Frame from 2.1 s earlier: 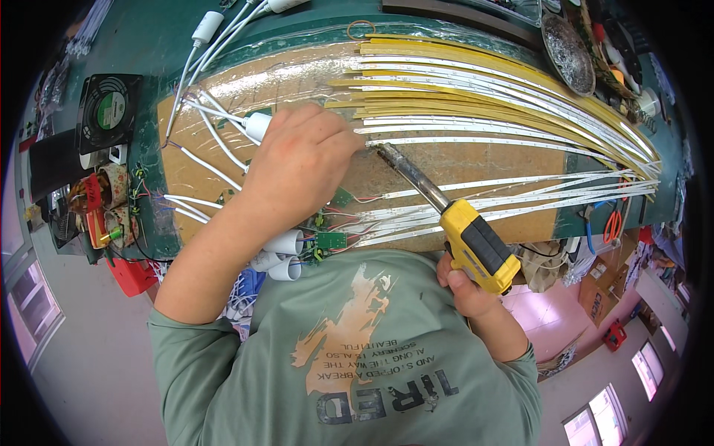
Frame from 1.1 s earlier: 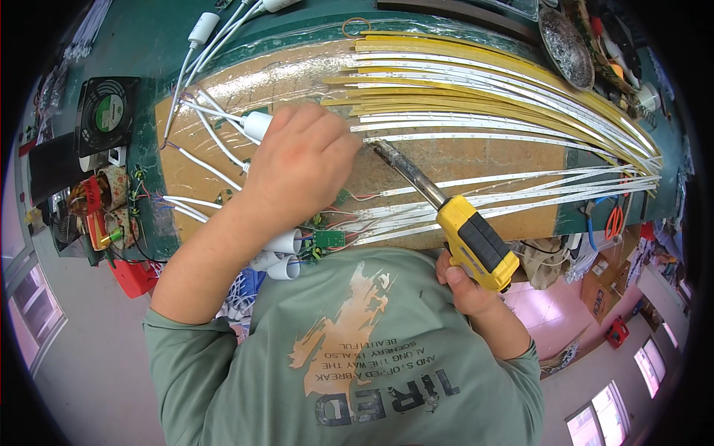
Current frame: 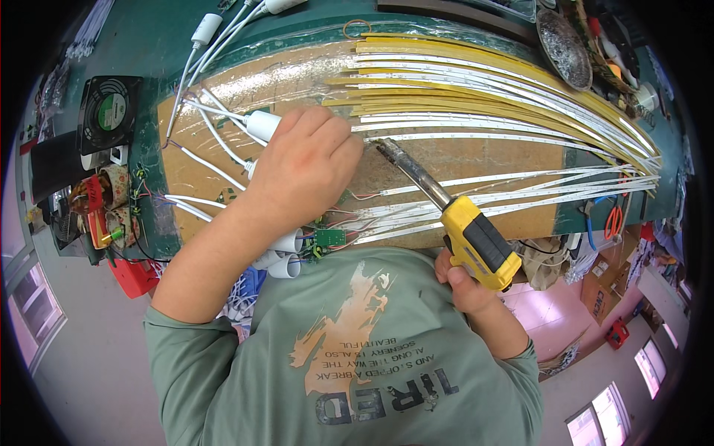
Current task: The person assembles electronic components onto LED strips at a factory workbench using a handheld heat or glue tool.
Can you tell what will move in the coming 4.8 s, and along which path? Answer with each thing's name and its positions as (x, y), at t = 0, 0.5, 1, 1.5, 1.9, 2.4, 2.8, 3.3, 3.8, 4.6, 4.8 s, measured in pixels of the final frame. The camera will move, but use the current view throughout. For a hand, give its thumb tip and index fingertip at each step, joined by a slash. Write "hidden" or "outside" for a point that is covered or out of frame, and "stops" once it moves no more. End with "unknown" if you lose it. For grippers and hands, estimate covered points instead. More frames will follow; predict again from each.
yellow soldering gun: (466, 225) (519, 207) (603, 179) (532, 196) (525, 201) (524, 201) (526, 200) (525, 202) (459, 212) (456, 202) (456, 201)
white socket with cable and circuit board: (262, 127) (260, 129) (266, 126) (256, 125) (281, 137) (281, 137) (281, 137) (281, 137) hidden hidden hidden
white socket with cable and circuit board: (206, 30) (206, 30) (206, 30) (206, 30) (206, 30) (205, 34) (256, 107) (251, 105) stops
white LED strip: (491, 135) (491, 135) (491, 135) (511, 144) (497, 163) stops
left hand: (347, 160)/(350, 148) (345, 161)/(353, 148) (344, 156)/(358, 147) (341, 163)/(343, 148) (304, 76)/(303, 55) (206, 38)/(206, 12) (307, 123)/(318, 91) (334, 133)/(335, 125) (334, 136)/(330, 127) stops
right hand: (438, 275)/(442, 242) (492, 255)/(497, 211) (576, 213)/(568, 166) (502, 244)/(494, 182) (495, 245)/(491, 183) (493, 243)/(490, 183) (493, 245)/(489, 183) (489, 246)/(492, 192) (433, 263)/(435, 239) (437, 255)/(441, 223) (437, 255)/(442, 221)

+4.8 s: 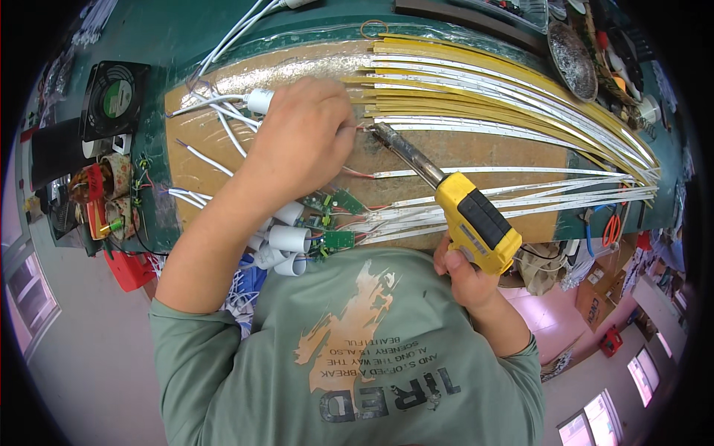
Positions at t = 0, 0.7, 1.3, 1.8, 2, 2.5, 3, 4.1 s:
left hand: (347, 129)/(340, 123) (348, 129)/(338, 124) (346, 130)/(339, 124) (345, 133)/(352, 123) (343, 136)/(356, 123) (350, 135)/(354, 129) stops

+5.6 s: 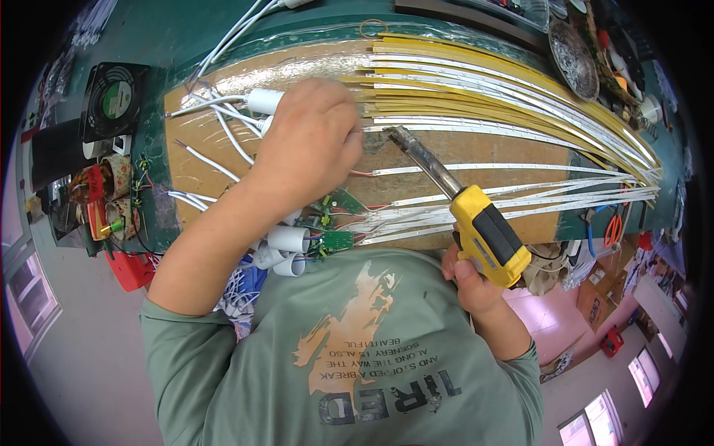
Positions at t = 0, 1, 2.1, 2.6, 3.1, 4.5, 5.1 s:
yellow soldering gun: (476, 216) (499, 216) hidden (519, 208) (516, 207) stops
white socket with cable and circuit board: (264, 101) (264, 101) (266, 101) (291, 106) (282, 103) stops
white LED strip: (500, 129) (500, 129) (500, 129) (515, 172) (550, 170) stops
left hand: (352, 132)/(349, 125) (354, 132)/(351, 126) (350, 132)/(347, 125) (346, 178)/(343, 168) (362, 111)/(360, 104) (367, 136)/(365, 128) (360, 152)/(362, 141)
right hand: (450, 264)/(456, 221) (470, 269)/(466, 214) unknown

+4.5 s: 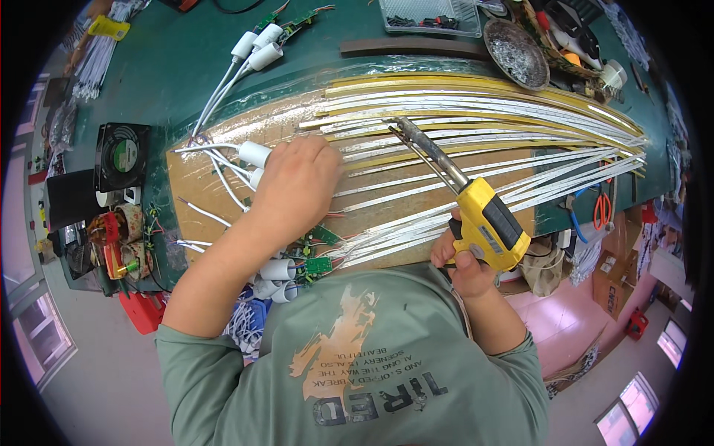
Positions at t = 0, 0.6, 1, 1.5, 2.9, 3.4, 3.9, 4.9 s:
yellow soldering gun: (481, 207) (481, 205) (483, 205) (486, 204) (491, 205) (488, 206) (489, 206) (453, 236)
white socket with cable and circuit board: (243, 46) (243, 46) (243, 46) (243, 46) (243, 46) (242, 42) (248, 132) (277, 141)
left hand: (336, 172)/(333, 165) (332, 187)/(332, 177) (331, 184)/(332, 175) (336, 176)/(334, 167) (271, 92)/(270, 68) (225, 71)/(224, 46) (288, 161)/(303, 136) (324, 191)/(338, 178)
right hand: (456, 258)/(453, 211) (456, 258)/(452, 207) (458, 255)/(454, 207) (460, 255)/(456, 205) (467, 252)/(459, 204) (464, 252)/(457, 206) (464, 254)/(458, 204) (435, 289)/(434, 258)

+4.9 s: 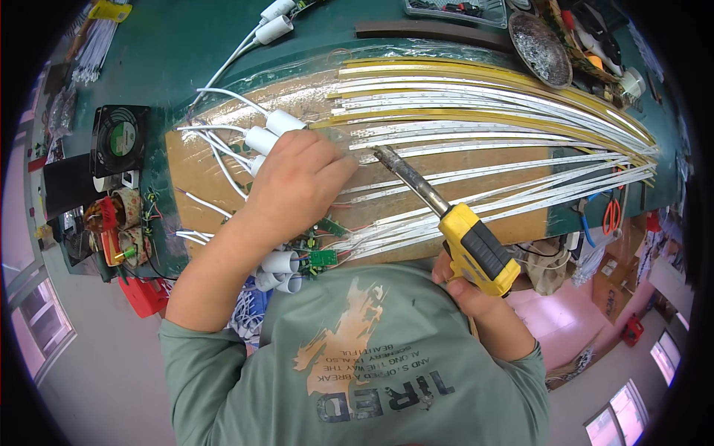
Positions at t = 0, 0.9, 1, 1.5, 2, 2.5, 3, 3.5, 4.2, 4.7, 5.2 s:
right hand: (444, 287)/(444, 253) (448, 276)/(448, 241) (448, 275)/(449, 242) (449, 275)/(449, 236) (454, 278)/(454, 236) (450, 279)/(452, 236) (448, 275)/(453, 235) (448, 274)/(452, 235) (445, 278)/(447, 238) (445, 277)/(448, 236) (450, 279)/(453, 235)

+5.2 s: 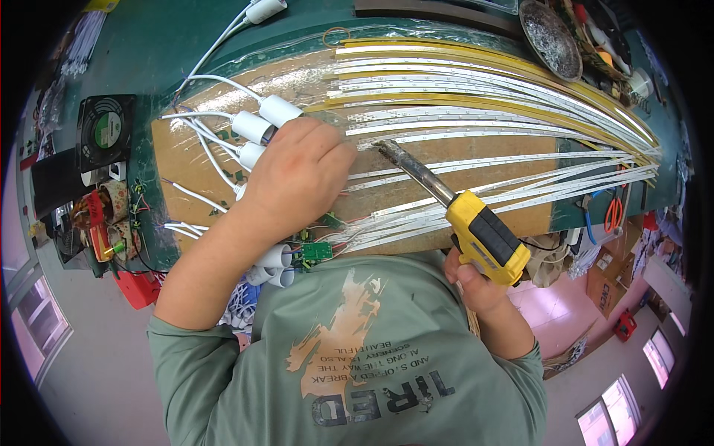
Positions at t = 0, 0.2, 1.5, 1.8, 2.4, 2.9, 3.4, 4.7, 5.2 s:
yellow soldering gun: (472, 220) (473, 220) (474, 222) (474, 228) (465, 221) (472, 219) (634, 193) (516, 201) (520, 210)
white LED strip: (484, 133) (484, 133) (484, 133) (484, 133) (484, 133) (484, 133) (484, 133) (484, 133) (505, 158)
right hand: (451, 273)/(454, 227) (454, 272)/(456, 226) (453, 270)/(458, 231) (449, 274)/(453, 240) (447, 266)/(446, 255) (452, 266)/(449, 255) (588, 196)/(597, 161) (487, 255)/(481, 188) (486, 258)/(484, 192)

